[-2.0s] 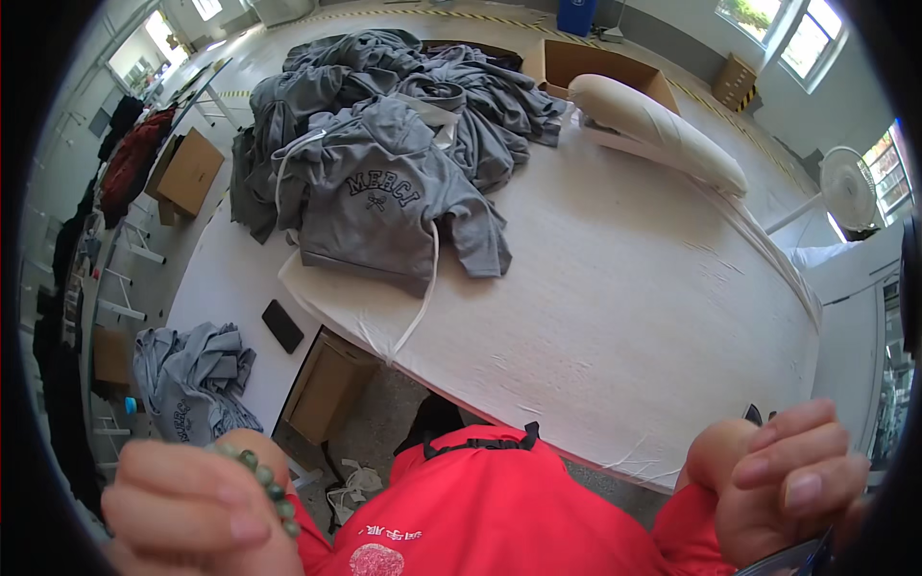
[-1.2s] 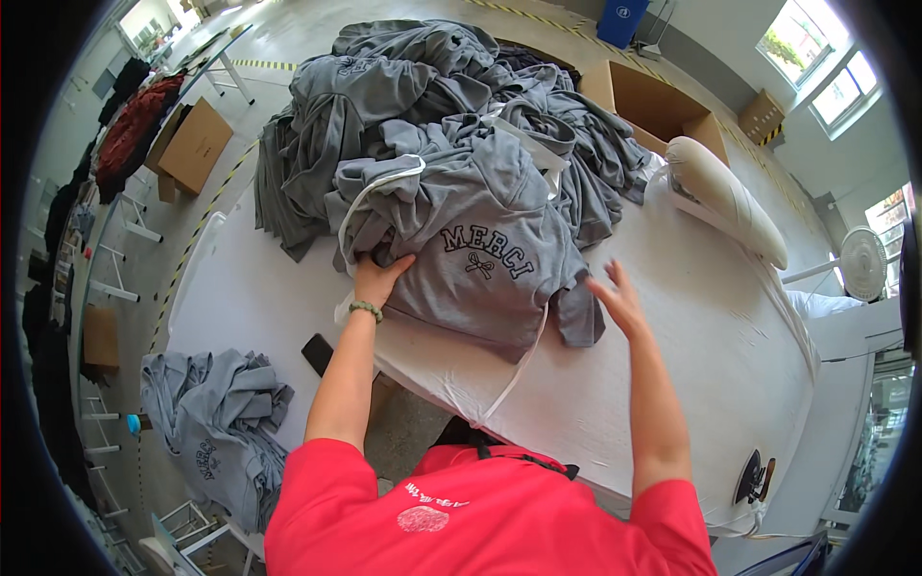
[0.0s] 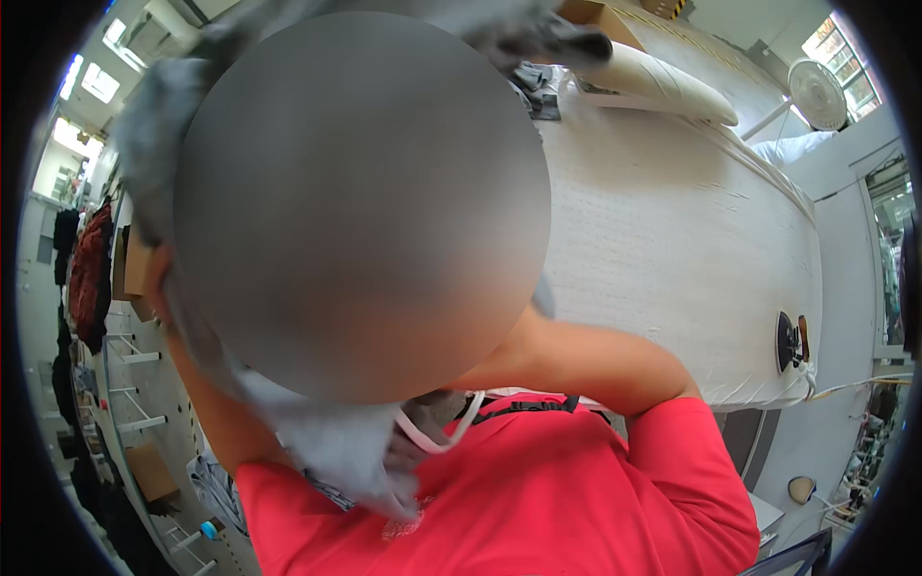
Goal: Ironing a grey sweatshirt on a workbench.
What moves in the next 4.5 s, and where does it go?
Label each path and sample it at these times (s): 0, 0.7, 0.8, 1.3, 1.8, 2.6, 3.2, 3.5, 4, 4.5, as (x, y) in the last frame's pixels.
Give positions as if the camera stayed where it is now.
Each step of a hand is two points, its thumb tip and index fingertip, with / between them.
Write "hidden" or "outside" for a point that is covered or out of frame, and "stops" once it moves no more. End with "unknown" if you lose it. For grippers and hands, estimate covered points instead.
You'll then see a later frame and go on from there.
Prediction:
grey hooded sweatshirt: hidden (478, 185) (486, 182) (665, 311) (810, 420) (797, 334) (803, 354) (811, 353) (789, 346) (730, 258)
bundle of grey printed sweatshirts: (339, 230) (415, 194) stops
left hand: (222, 234)/(239, 217) (442, 246)/(442, 227) (476, 243)/(481, 225) (662, 314)/(672, 305) (778, 378)/(792, 371) (766, 331)/(774, 323) (799, 361)/(807, 350) (804, 369)/(814, 360) (773, 344)/(777, 337) (726, 298)/(732, 296)
right hand: (351, 335)/(368, 246) (564, 229)/(563, 212) (571, 217)/(570, 205) (827, 283)/(831, 266) (864, 344)/(863, 338) (844, 322)/(849, 321) (848, 324)/(853, 323) (855, 310)/(860, 312) (839, 299)/(843, 295) (799, 249)/(800, 247)

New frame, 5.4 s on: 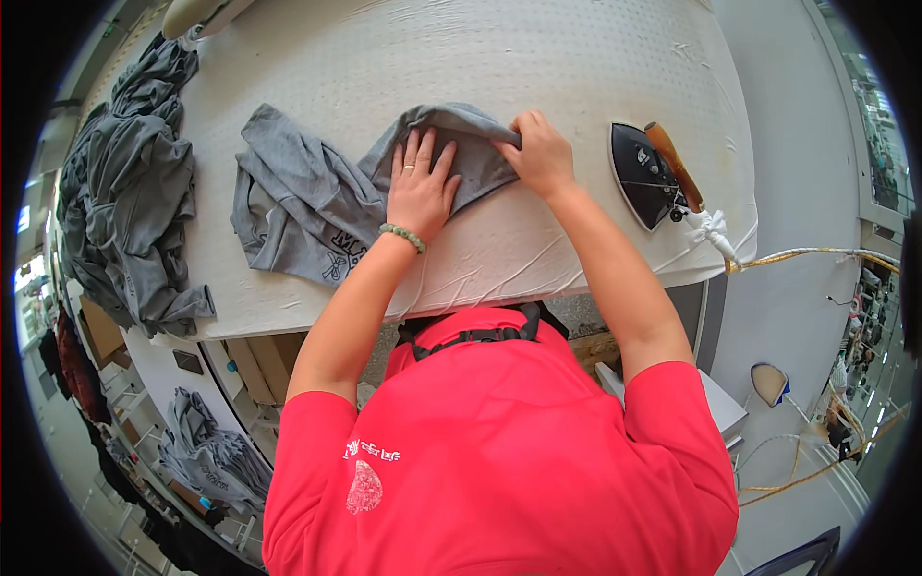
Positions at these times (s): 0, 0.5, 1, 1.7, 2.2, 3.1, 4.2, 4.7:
black steam iron with wooden handle: (650, 174) (650, 174) (650, 174) (650, 174) (638, 174) (482, 213) (436, 161) (618, 204)
left hand: (457, 175)/(466, 151) (488, 213)/(495, 172) (469, 244)/(457, 200) (524, 204)/(520, 158) (542, 216)/(533, 168) (436, 285)/(423, 253) (364, 157)/(357, 162) (495, 198)/(497, 182)
right hand: (499, 142)/(517, 124) (529, 164)/(539, 152) (499, 207)/(497, 173) (534, 160)/(541, 154) (651, 180)/(669, 152) (489, 205)/(499, 187) (446, 157)/(465, 145) (631, 193)/(643, 188)

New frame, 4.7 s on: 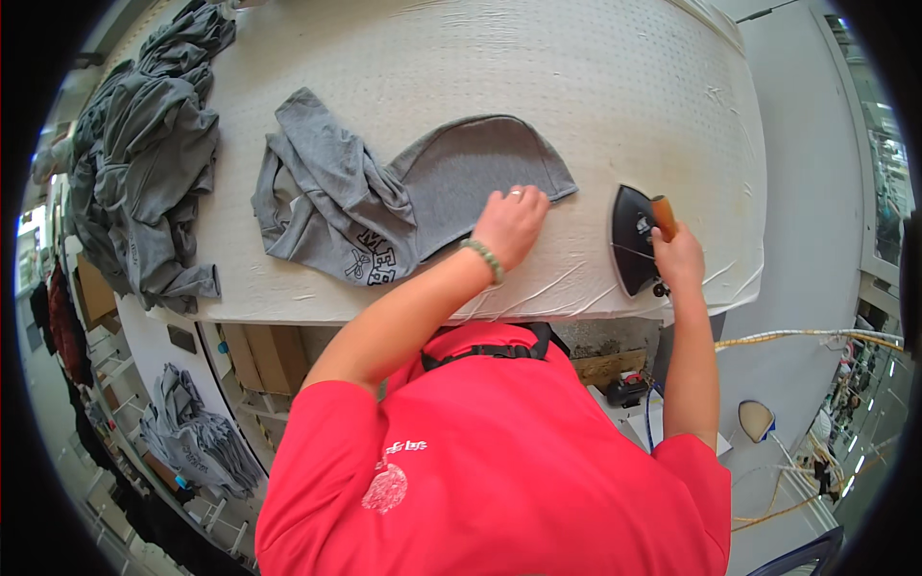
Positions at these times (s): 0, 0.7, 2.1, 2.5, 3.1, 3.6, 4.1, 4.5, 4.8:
grey hooded sweatshirt: (389, 194) (337, 204) (435, 214) (249, 57) (385, 146) (383, 154) (370, 188) (337, 110) (348, 176)
black steam iron with wooden handle: (641, 239) (635, 212) (665, 198) stops
left hand: (528, 218)/(532, 202) (316, 289)/(320, 280) (258, 166)/(279, 152) (112, 209)/(109, 186) (257, 220)/(271, 225) (320, 228)/(330, 225) (313, 244)/(318, 257) (221, 171)/(235, 159) (322, 237)/(332, 243)
right hand: (654, 229)/(665, 226) (649, 197)/(658, 207) (574, 190)/(568, 192) (739, 150)/(734, 135) (568, 213)/(579, 208) (545, 260)/(559, 250) (574, 272)/(584, 250) (546, 172)/(550, 169) (542, 222)/(556, 217)

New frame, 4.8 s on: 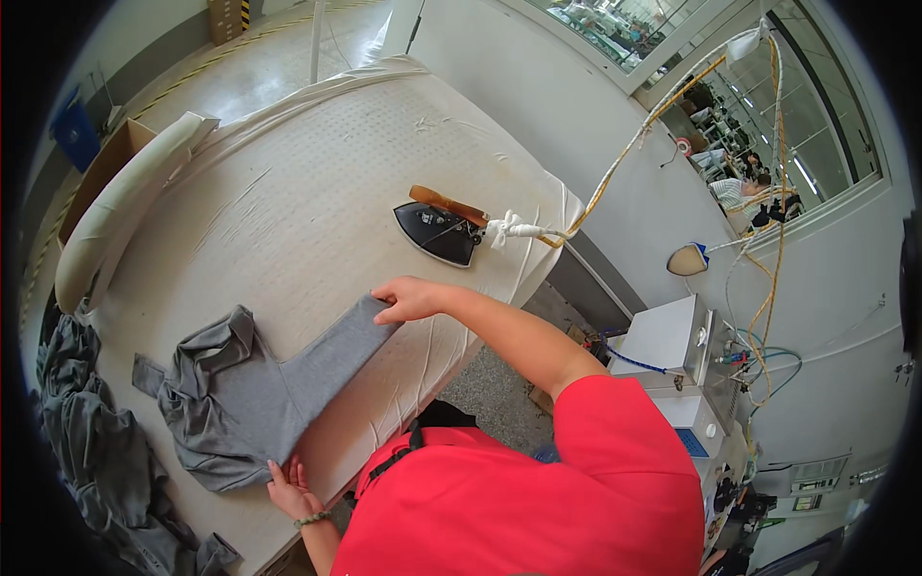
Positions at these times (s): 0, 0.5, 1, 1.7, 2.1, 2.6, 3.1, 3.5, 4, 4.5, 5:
grey hooded sweatshirt: (245, 403) (241, 392) (227, 388) (242, 416) (244, 403) (247, 407) stops
black steam iron with wooden handle: (441, 228) (441, 228) (441, 228) (441, 228) (441, 228) (441, 228) (441, 228) (441, 228) (441, 228) (446, 269) (429, 299)
left hand: (267, 461)/(277, 461) (293, 413)/(291, 408) (294, 371)/(289, 367) (332, 399)/(319, 376) (334, 381)/(316, 357) (381, 356)/(367, 330) (394, 353)/(380, 325) (398, 347)/(383, 322) (400, 342)/(382, 317) (406, 340)/(382, 312) (395, 337)/(382, 312)
right hand: (378, 323)/(385, 311) (387, 342)/(399, 339) (389, 340)/(385, 315) (354, 398)/(339, 371) (353, 379)/(340, 348) (399, 323)/(402, 311) (397, 333)/(389, 319) (396, 334)/(385, 323) (416, 312)/(411, 306) (437, 257)/(433, 238) (429, 298)/(414, 281)

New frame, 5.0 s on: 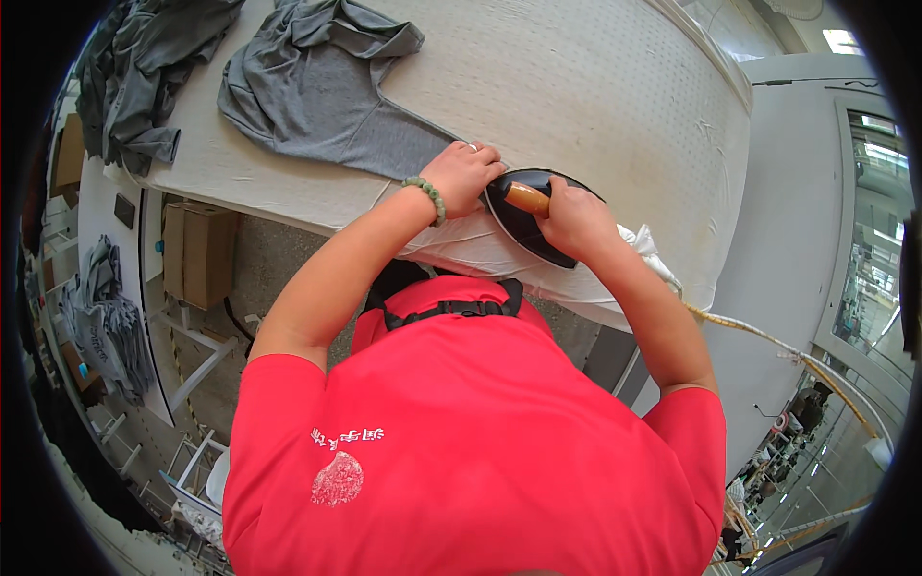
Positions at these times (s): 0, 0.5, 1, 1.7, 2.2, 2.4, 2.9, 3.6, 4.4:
grey hooded sweatshirt: (324, 89) (324, 89) (324, 89) (324, 89) (335, 91) (352, 51) (406, 194) (191, 154) (333, 148)
black steam iron with wooden handle: (542, 213) (524, 193) (442, 144) (359, 188) (617, 194) (639, 192) stops
left hand: (482, 195)/(502, 169) (449, 172)/(462, 151) (391, 181)/(385, 140) (240, 166)/(246, 161) (270, 77)/(285, 76) (299, 22)/(312, 18) (262, 185)/(283, 177) unknown
right hand: (543, 212)/(554, 188) (524, 188)/(536, 172) (447, 133)/(464, 123) (364, 188)/(375, 170) (628, 179)/(642, 176) (654, 163)/(671, 156) (548, 127)/(523, 145) (488, 221)/(486, 219) (497, 199)/(507, 198)

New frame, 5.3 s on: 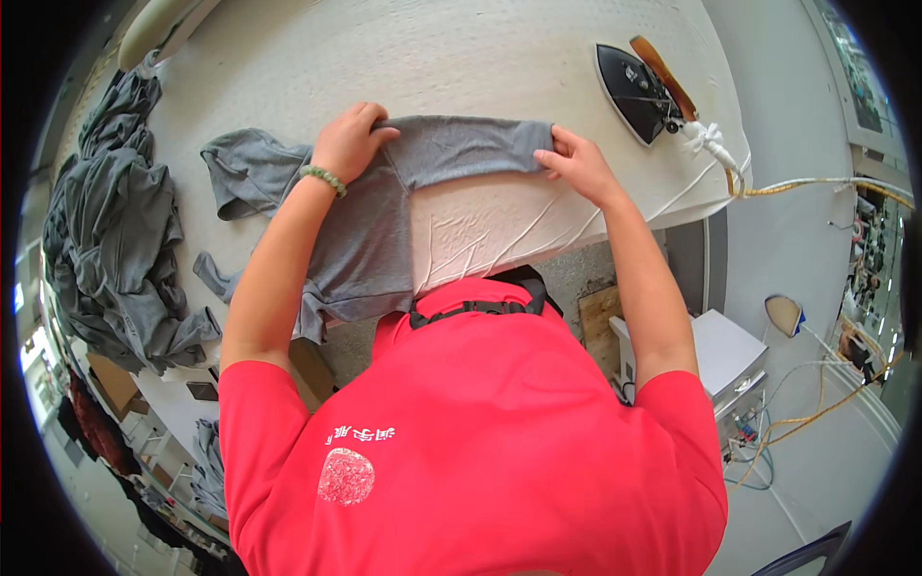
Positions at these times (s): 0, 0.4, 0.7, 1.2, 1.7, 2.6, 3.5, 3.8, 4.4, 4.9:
grey hooded sweatshirt: (363, 216) (367, 215) (338, 202) (344, 208) (352, 211) (337, 225) (337, 225) (337, 225) (337, 225) (342, 219)
black steam iron with wooden handle: (643, 91) (643, 91) (643, 91) (643, 91) (643, 91) (632, 93) (572, 150) (501, 172) (435, 144) (629, 106)
left hand: (392, 124)/(382, 120) (398, 120)/(393, 112) (440, 164)/(442, 135) (458, 200)/(460, 169) (491, 195)/(494, 169) (535, 190)/(539, 162) (516, 189)/(514, 166) (421, 211)/(417, 188) (257, 237)/(246, 232) (278, 253)/(268, 256)
right hand: (540, 152)/(537, 136) (543, 139)/(544, 123) (545, 141)/(549, 124) (489, 185)/(482, 162) (544, 165)/(548, 152) (628, 78)/(625, 51) (573, 138)/(578, 123) (500, 166)/(513, 148) (431, 127)/(454, 114) (636, 89)/(647, 89)

